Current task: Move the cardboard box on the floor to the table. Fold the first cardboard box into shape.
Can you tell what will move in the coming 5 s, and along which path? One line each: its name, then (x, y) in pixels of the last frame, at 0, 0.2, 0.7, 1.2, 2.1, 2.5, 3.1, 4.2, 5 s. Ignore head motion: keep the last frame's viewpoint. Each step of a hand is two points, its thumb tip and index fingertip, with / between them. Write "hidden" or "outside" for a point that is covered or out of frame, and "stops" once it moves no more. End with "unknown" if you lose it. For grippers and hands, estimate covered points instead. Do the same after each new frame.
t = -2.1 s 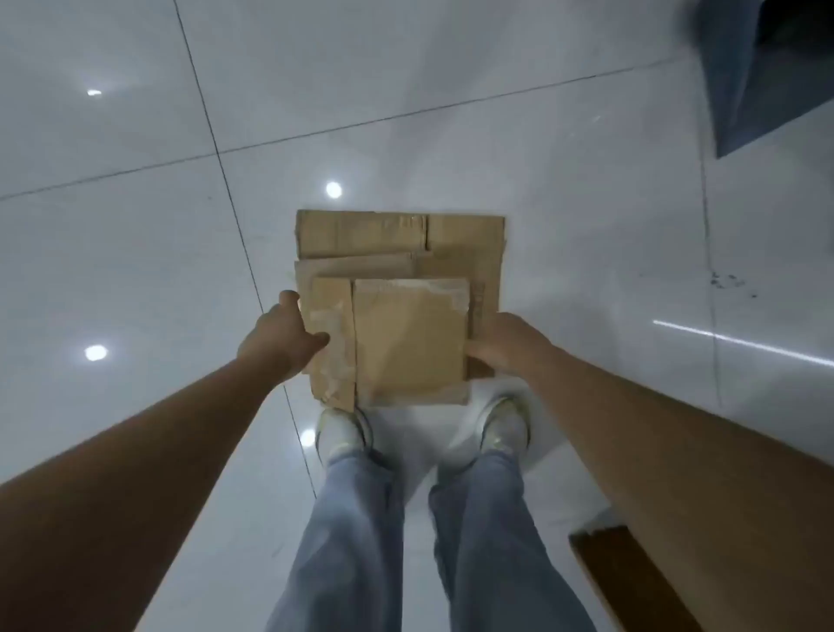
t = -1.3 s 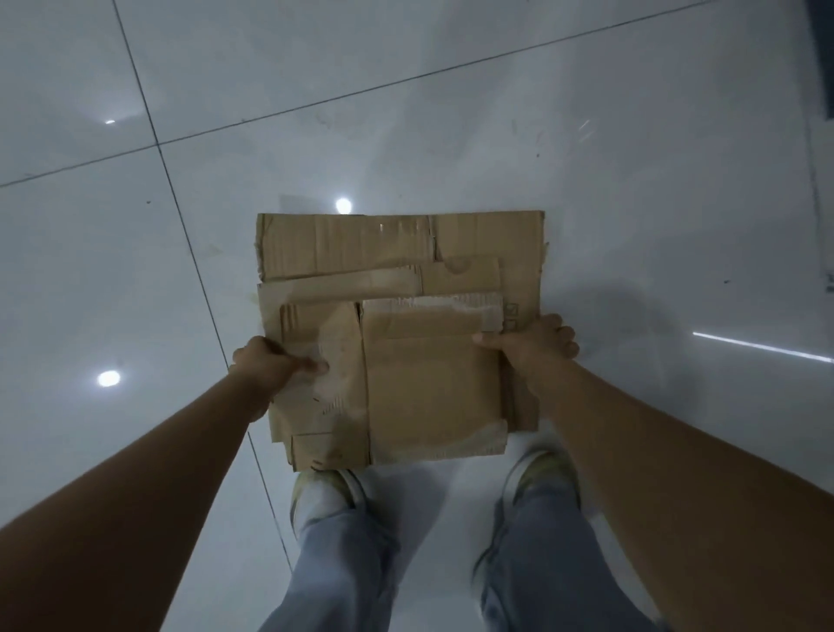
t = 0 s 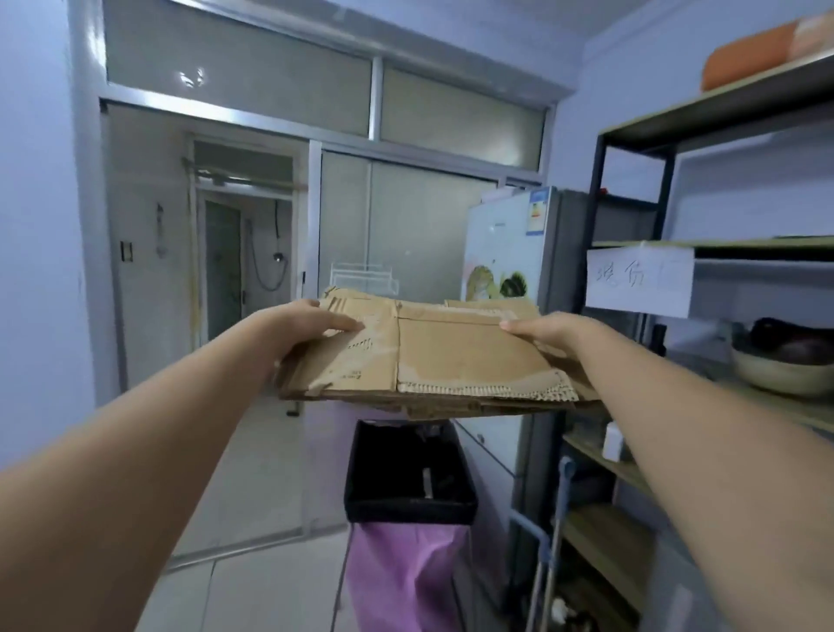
small cardboard box: (430, 357) (465, 307) (814, 381) hidden hidden hidden hidden hidden hidden
stack of flattened cardboard boxes: (433, 354) (474, 313) (800, 391) hidden hidden hidden hidden hidden hidden
left hand: (370, 325)/(335, 312) (395, 280)/(365, 288) (639, 333)/(562, 353) unknown
right hand: (503, 323)/(524, 335) (554, 272)/(592, 289) outside unknown

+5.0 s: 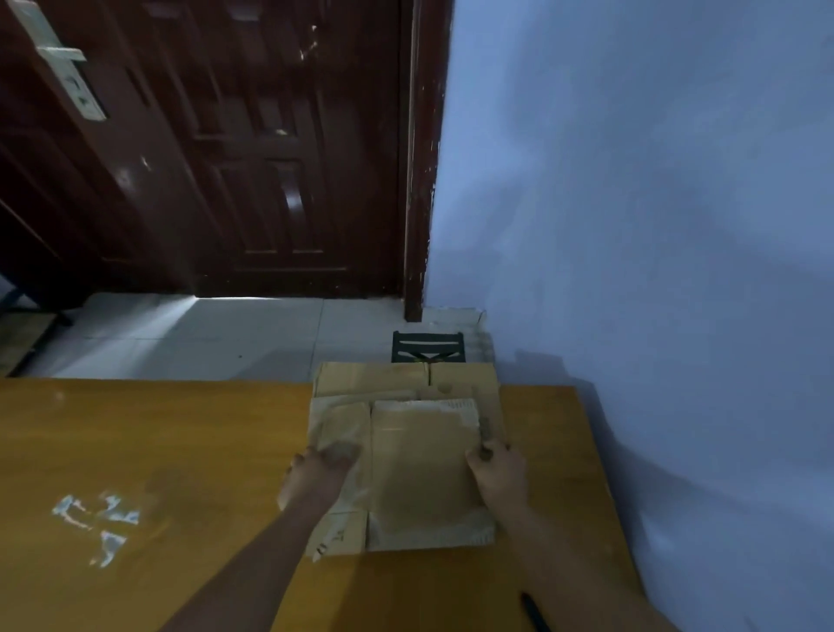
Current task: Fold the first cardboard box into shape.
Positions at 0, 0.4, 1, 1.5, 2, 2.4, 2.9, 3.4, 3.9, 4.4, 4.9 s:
small cardboard box: (401, 474) (395, 490) outside outside outside outside outside outside outside outside outside
left hand: (349, 452)/(314, 452) (328, 465)/(317, 472) (256, 600)/(297, 589) outside/(246, 589) outside/(236, 586) outside/(302, 622) outside/(231, 586) (170, 620)/outside outside outside outside
right hand: (470, 449)/(481, 450) (479, 487)/(480, 487) outside outside/(417, 616) outside/(441, 611) outside/(370, 618) outside/(422, 613) outside outside outside outside

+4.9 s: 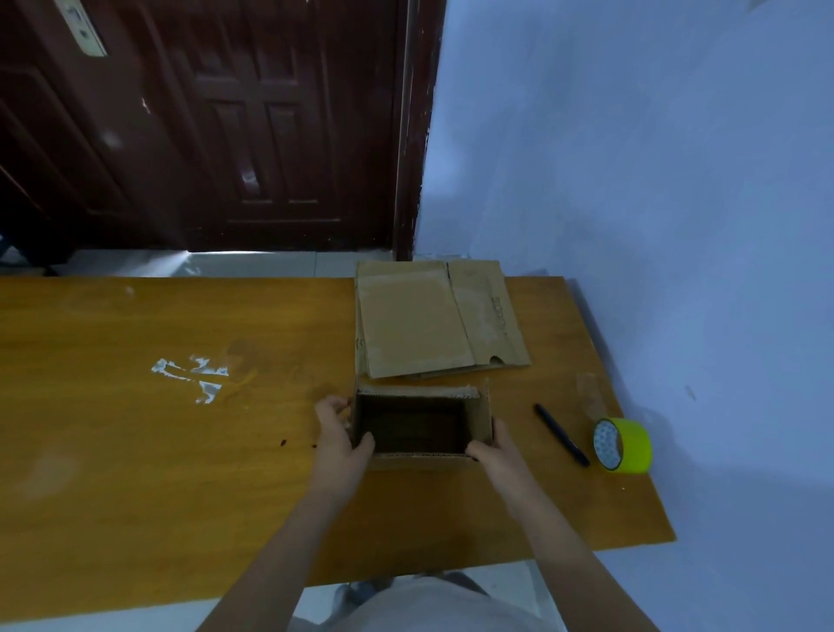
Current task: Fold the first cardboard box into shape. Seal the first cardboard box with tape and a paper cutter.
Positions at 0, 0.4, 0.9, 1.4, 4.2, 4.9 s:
small cardboard box: (422, 427) (426, 415) (434, 406) (428, 412) (447, 403) (437, 404)
yellow tape roll: (622, 446) (622, 446) (622, 446) (622, 446) (618, 436) (603, 412)
left hand: (367, 434)/(350, 406) (386, 424)/(378, 376) (413, 420)/(397, 365) (391, 421)/(365, 390) (465, 422)/(447, 400) (461, 418)/(448, 388)
right hand: (463, 444)/(474, 414) (461, 439)/(468, 407) (444, 429)/(452, 397) (457, 402)/(477, 389) (598, 406)/(602, 407) (562, 361)/(562, 369)

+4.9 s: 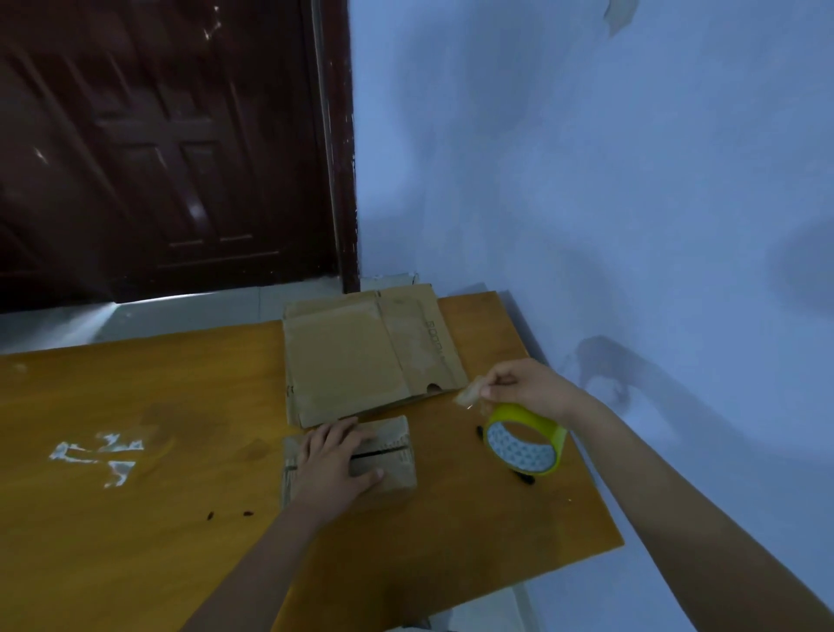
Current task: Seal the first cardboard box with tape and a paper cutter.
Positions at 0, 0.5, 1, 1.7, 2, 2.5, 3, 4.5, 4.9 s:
small cardboard box: (352, 460) (343, 469) (326, 503) stops
yellow tape roll: (524, 439) (447, 446) (424, 464) (428, 500) (422, 503) (403, 502) (400, 500) (401, 490) (409, 465)
left hand: (384, 467)/(377, 431) (373, 462)/(367, 424) (380, 409)/(392, 397) (351, 415)/(357, 395) (345, 418)/(354, 406) (335, 430)/(337, 420) (335, 431)/(333, 406) (305, 416)/(308, 401) (291, 405)/(274, 380)
right hand: (480, 390)/(483, 398) (432, 390)/(436, 395) (415, 389)/(427, 398) (413, 416)/(418, 418) (413, 423)/(413, 426) (393, 426)/(395, 428) (387, 427)/(389, 426) (373, 431)/(376, 435) (367, 436)/(376, 357)

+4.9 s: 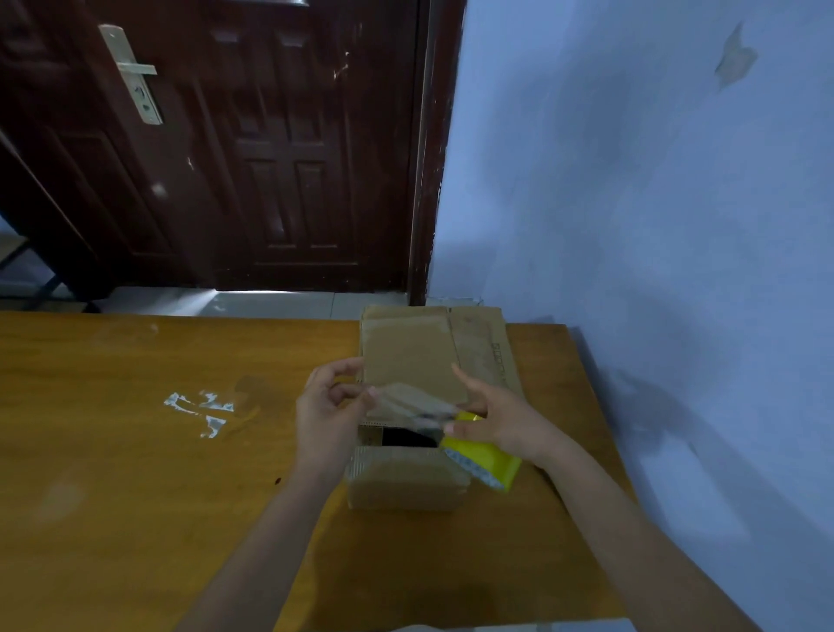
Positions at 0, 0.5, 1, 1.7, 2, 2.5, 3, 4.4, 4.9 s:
yellow tape roll: (481, 453) (487, 432) (499, 393) (512, 367) (490, 386) (490, 411) (497, 400) (550, 417) (554, 405)
left hand: (377, 387)/(368, 362) (379, 395)/(343, 348) (374, 389)/(333, 352) (371, 392)/(310, 340) (374, 380)/(349, 349) (366, 348)/(363, 335) (359, 371)/(365, 366) (358, 421)/(339, 400) (363, 411)/(366, 415)
right hand: (437, 428)/(452, 361) (453, 417)/(464, 376) (464, 427)/(450, 388) (480, 391)/(455, 390) (464, 397)/(448, 368) (506, 386)/(483, 399) (517, 381)/(491, 384) (524, 407)/(568, 417) (530, 395)/(569, 407)

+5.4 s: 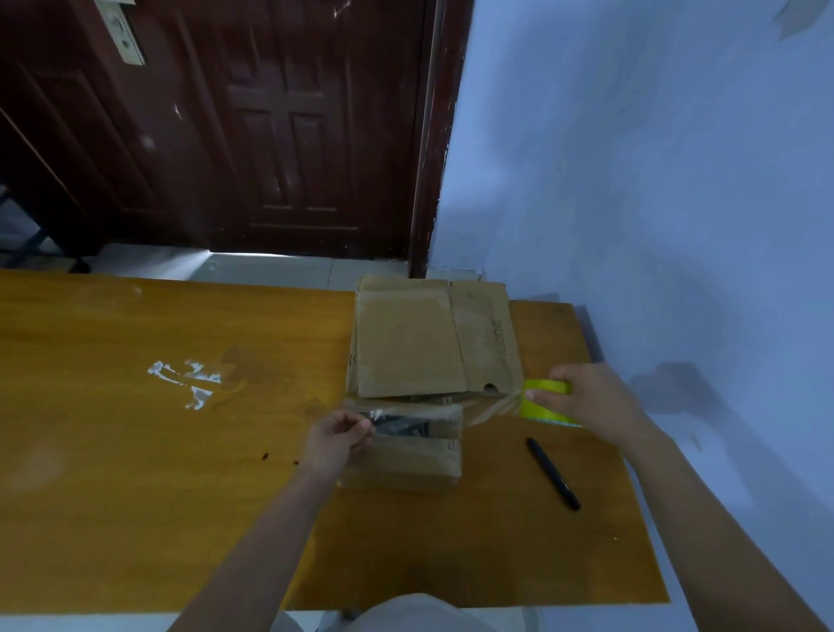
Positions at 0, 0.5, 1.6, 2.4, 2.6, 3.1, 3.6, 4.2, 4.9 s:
small cardboard box: (404, 443) (404, 443) (404, 443) (404, 443) (404, 443) (404, 443) (380, 436) (358, 430) (348, 426)
yellow tape roll: (551, 403) (536, 403) (494, 443) (484, 444) (482, 445) (475, 446) (458, 462) (421, 483) (426, 487)
left hand: (367, 421)/(370, 431) (354, 431)/(356, 442) (323, 414)/(325, 426) (321, 402)/(320, 417) (319, 410)/(319, 423) (329, 425)/(334, 435) (303, 423)/(303, 433) (349, 403)/(311, 375) (395, 447)/(391, 437)
right hand: (524, 391)/(568, 404) (512, 390)/(558, 402) (477, 425)/(504, 437) (471, 424)/(486, 435) (469, 425)/(484, 438) (463, 426)/(480, 442) (449, 439)/(465, 459) (418, 474)/(421, 485) (415, 467)/(413, 480)

